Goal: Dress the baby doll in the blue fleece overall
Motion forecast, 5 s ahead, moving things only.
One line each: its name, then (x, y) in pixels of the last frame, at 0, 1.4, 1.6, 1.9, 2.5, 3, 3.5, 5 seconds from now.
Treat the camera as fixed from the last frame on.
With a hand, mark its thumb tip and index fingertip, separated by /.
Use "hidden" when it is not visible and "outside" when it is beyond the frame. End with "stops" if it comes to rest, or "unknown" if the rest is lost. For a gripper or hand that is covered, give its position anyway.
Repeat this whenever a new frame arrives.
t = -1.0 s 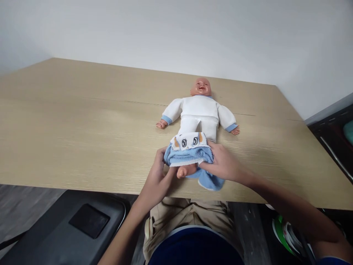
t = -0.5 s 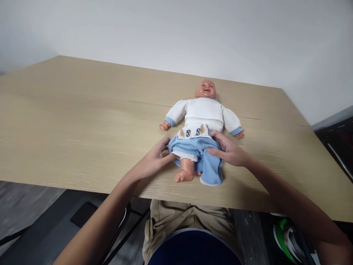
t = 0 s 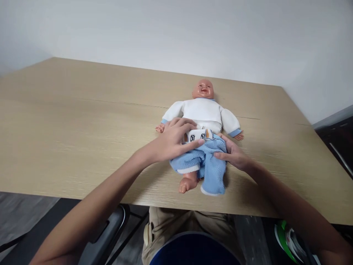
blue fleece overall: (201, 157) (207, 161) (208, 164) (209, 161) (208, 155) (208, 150) (215, 173) (207, 177)
left hand: (204, 141)/(198, 135) (207, 167)/(212, 160) (203, 169)/(210, 163) (200, 172)/(207, 164) (199, 173)/(218, 165) (206, 162)/(221, 150) (209, 180)/(217, 168) (198, 175)/(208, 158)
right hand: (212, 156)/(212, 143) (225, 158)/(212, 156) (228, 176)/(221, 171) (224, 151)/(221, 156) (227, 154)/(216, 156) (220, 149)/(218, 143) (213, 181)/(216, 165) (213, 185)/(211, 174)

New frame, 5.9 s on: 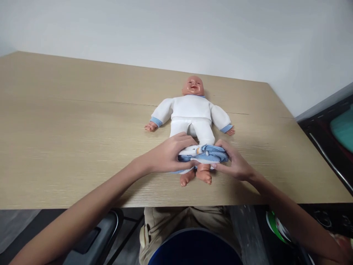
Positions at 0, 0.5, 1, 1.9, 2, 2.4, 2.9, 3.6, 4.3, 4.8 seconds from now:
baby doll: (191, 121) (191, 122) (191, 126) (192, 130) (192, 131) (190, 128) (190, 131) (192, 134) (190, 129) (189, 130)
blue fleece overall: (201, 155) (193, 149) (191, 152) (191, 148) (191, 150) (189, 140) (189, 142) (190, 145) (189, 143) (188, 142)
left hand: (198, 164)/(197, 154) (178, 146)/(174, 141) (175, 134)/(178, 135) (172, 129)/(168, 133) (171, 125)/(167, 130) (180, 113)/(170, 119) (176, 117)/(173, 121) (172, 125)/(169, 127) (170, 123)/(170, 122) (170, 112)/(166, 118)
right hand: (212, 164)/(214, 156) (205, 131)/(210, 134) (206, 133)/(209, 140) (207, 123)/(204, 127) (207, 124)/(204, 128) (201, 114)/(204, 118) (203, 118)/(202, 121) (209, 125)/(210, 127) (211, 123)/(210, 124) (208, 119)/(210, 123)

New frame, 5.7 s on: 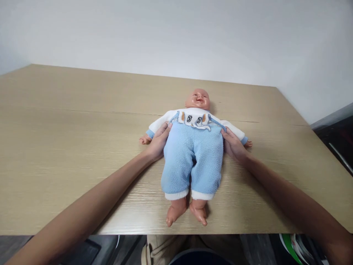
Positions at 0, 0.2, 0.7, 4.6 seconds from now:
left hand: (174, 124)/(174, 128) (176, 126)/(178, 128) (175, 147)/(177, 138) (169, 132)/(170, 134)
right hand: (220, 129)/(216, 128) (219, 130)/(219, 132) (217, 154)/(215, 142) unknown

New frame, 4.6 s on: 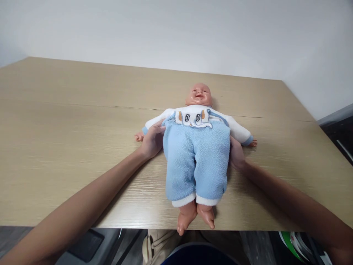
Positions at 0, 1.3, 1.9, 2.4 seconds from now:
left hand: (168, 127)/(169, 129) (168, 120)/(167, 120) (167, 122)/(167, 124) (157, 129)/(157, 126)

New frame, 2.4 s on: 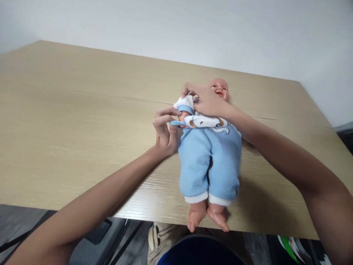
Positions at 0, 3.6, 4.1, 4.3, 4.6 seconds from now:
right hand: (186, 108)/(184, 101) (218, 111)/(218, 106) unknown

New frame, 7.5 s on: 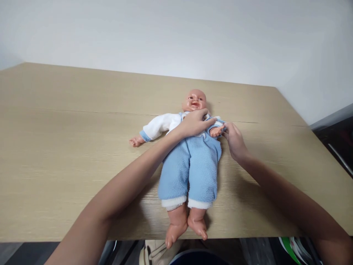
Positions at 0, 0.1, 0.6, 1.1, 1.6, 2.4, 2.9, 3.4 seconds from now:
blue fleece overall: (190, 162) (189, 162) (190, 161) (190, 162) (189, 160) (190, 157) (193, 158) (193, 155)
left hand: (216, 118)/(206, 123) (214, 118)/(207, 121) (209, 114)/(206, 114) (203, 116)/(205, 113) (205, 117)/(205, 111) (167, 131)/(166, 134) (172, 135)/(167, 139) (165, 130)/(163, 128)
right hand: (222, 122)/(222, 128) (219, 119)/(220, 126) (209, 112)/(209, 118) (212, 123)/(212, 123) (237, 137)/(241, 129) (211, 136)/(211, 141) (214, 132)/(217, 137) (224, 136)/(222, 135)

